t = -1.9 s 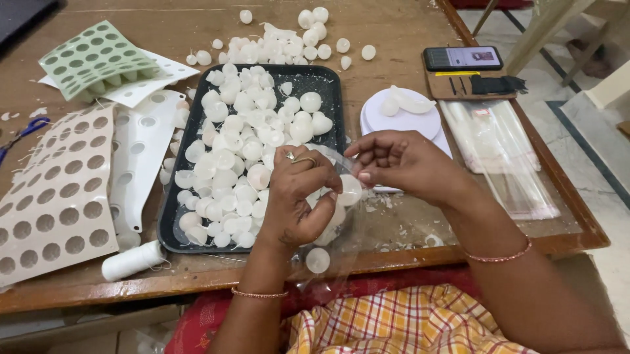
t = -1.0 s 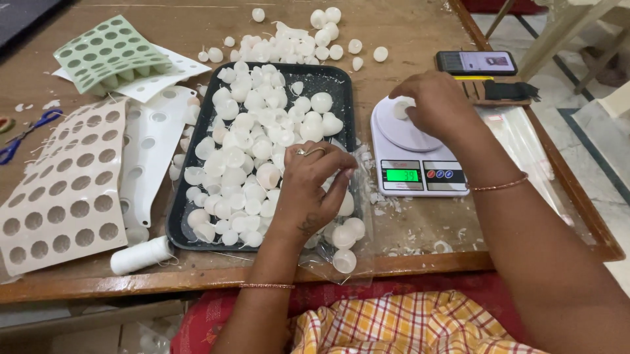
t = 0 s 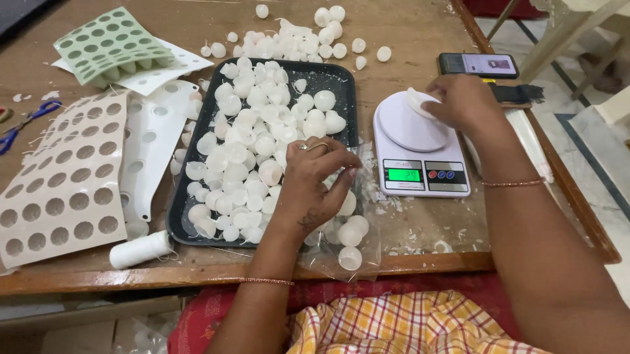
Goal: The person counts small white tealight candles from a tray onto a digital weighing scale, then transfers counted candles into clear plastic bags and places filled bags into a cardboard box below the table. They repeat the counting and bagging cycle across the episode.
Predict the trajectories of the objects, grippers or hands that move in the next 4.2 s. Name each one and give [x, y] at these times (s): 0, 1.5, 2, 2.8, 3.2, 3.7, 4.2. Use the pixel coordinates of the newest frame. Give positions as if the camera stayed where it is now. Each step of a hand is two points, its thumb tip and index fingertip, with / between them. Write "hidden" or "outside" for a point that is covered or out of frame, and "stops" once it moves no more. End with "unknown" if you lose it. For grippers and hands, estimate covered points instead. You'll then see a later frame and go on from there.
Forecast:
clear plastic bag of white candles: [345, 224] [356, 232] [357, 231] [359, 220] [388, 187] [396, 190] [398, 198]
large oval white candle: [421, 103] hidden hidden [378, 261] [414, 215] [415, 216] [419, 220]
left hand: [352, 172]/[357, 167] [376, 211]/[389, 199] [388, 231]/[401, 218] [393, 217]/[406, 203] [369, 166]/[320, 118] [382, 177]/[384, 167] [396, 179]/[392, 155]
right hand: [426, 104]/[431, 88] [396, 199]/[381, 190] [397, 205]/[375, 165] [405, 214]/[396, 184] [419, 169]/[421, 165] [463, 175]/[459, 167] [451, 174]/[451, 167]

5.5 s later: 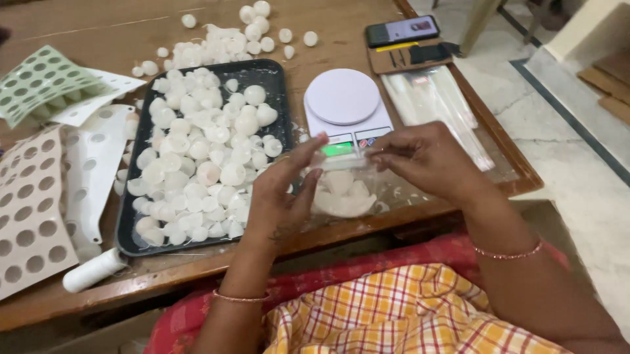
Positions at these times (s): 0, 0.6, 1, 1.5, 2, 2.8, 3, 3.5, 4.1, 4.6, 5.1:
clear plastic bag of white candles: [344, 184] [583, 181] [536, 228] [500, 255] [500, 255] [500, 255] [500, 255] hidden hidden hidden hidden
left hand: [319, 172]/[320, 139] [359, 235]/[357, 169] [357, 234]/[352, 176] [343, 231]/[336, 179] [355, 235]/[346, 181] [354, 238]/[345, 183] [355, 237]/[346, 183] [350, 236]/[339, 182] [355, 178]/[339, 142] [345, 148]/[339, 120] [345, 157]/[339, 131]
right hand: [381, 157]/[373, 148] outside outside [619, 244]/[607, 229] [590, 234]/[590, 223] [575, 234]/[579, 220] [536, 249]/[527, 219] unknown

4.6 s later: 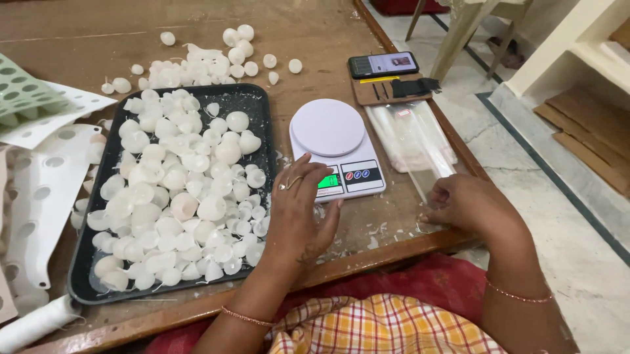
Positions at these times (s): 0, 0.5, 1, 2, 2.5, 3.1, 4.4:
empty clear plastic bag: [430, 172] [434, 185] [410, 203] [253, 154] [286, 191] [318, 212] [332, 334]
left hand: [335, 199]/[328, 170] [334, 208]/[329, 181] [376, 251]/[360, 198] [200, 148]/[206, 151] [253, 170]/[255, 168] [244, 225]/[166, 152] [314, 345]/[298, 289]
right hand: [430, 214]/[439, 200] [437, 207]/[462, 208] [427, 167]/[418, 181] [322, 131]/[326, 112] [300, 179]/[297, 174] [331, 186]/[331, 184] [370, 348]/[359, 321]

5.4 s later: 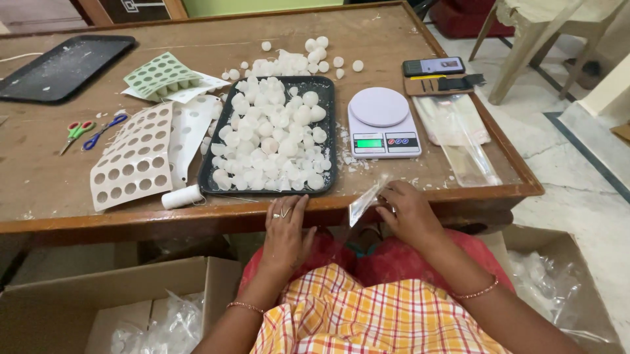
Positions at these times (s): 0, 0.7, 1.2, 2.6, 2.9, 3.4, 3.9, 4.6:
empty clear plastic bag: [367, 204] [367, 215] [377, 223] [367, 223] [355, 220] [346, 211] [339, 228] [336, 230]
left hand: [313, 227]/[305, 196] [315, 226]/[305, 198] [293, 217]/[293, 206] [304, 235]/[300, 221] [304, 230]/[300, 216] [305, 206]/[299, 195] [301, 207]/[292, 186] [237, 234]/[216, 219]
right hand: [379, 210]/[380, 195] [372, 217]/[383, 202] [373, 234]/[383, 215] [382, 227]/[387, 214] [368, 225]/[377, 210] [369, 194]/[365, 185] [355, 209]/[350, 188] [349, 228]/[357, 212]

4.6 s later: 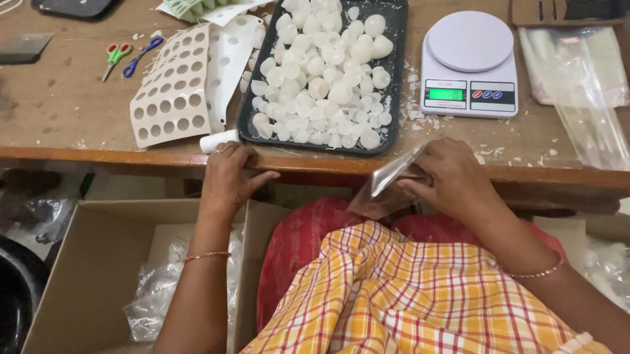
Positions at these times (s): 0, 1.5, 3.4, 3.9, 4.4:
empty clear plastic bag: [387, 185] [383, 187] outside outside outside
left hand: [276, 176]/[254, 158] [283, 181]/[251, 167] [296, 183]/[269, 173] [294, 183]/[268, 173] [294, 178]/[266, 168]
right hand: [402, 185]/[415, 167] [398, 186]/[413, 171] outside outside outside

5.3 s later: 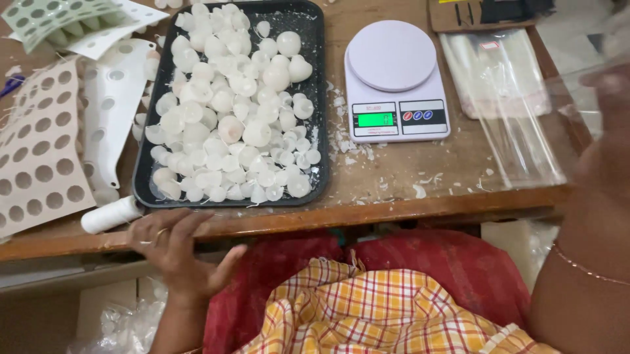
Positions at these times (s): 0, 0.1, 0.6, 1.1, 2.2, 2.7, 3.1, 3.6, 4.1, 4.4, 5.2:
empty clear plastic bag: [586, 103] [525, 113] [332, 148] [325, 147] [271, 232] [148, 272] [138, 286] [189, 345] outside outside outside
black tray of white candles: [234, 103] [234, 103] [234, 103] [234, 103] [234, 103] [243, 102] [239, 127] [245, 170] [226, 199] stops
left hand: [244, 238]/[207, 214] [254, 211]/[228, 195] [322, 184]/[259, 106] [244, 142]/[219, 124] [249, 229]/[247, 218] [171, 217]/[169, 198] [168, 246]/[171, 238] [188, 317]/[190, 300] [194, 353]/[190, 348] [237, 346]/[236, 336] outside/[303, 338]
right hand: [487, 24]/[485, 10] [429, 57]/[428, 44] [340, 148]/[343, 115] [358, 134]/[353, 120] [323, 202]/[313, 189] [317, 200]/[313, 191] [324, 232]/[322, 224] [359, 281]/[355, 271] [361, 317]/[351, 280] [319, 353]/[306, 321] [342, 338]/[356, 334]

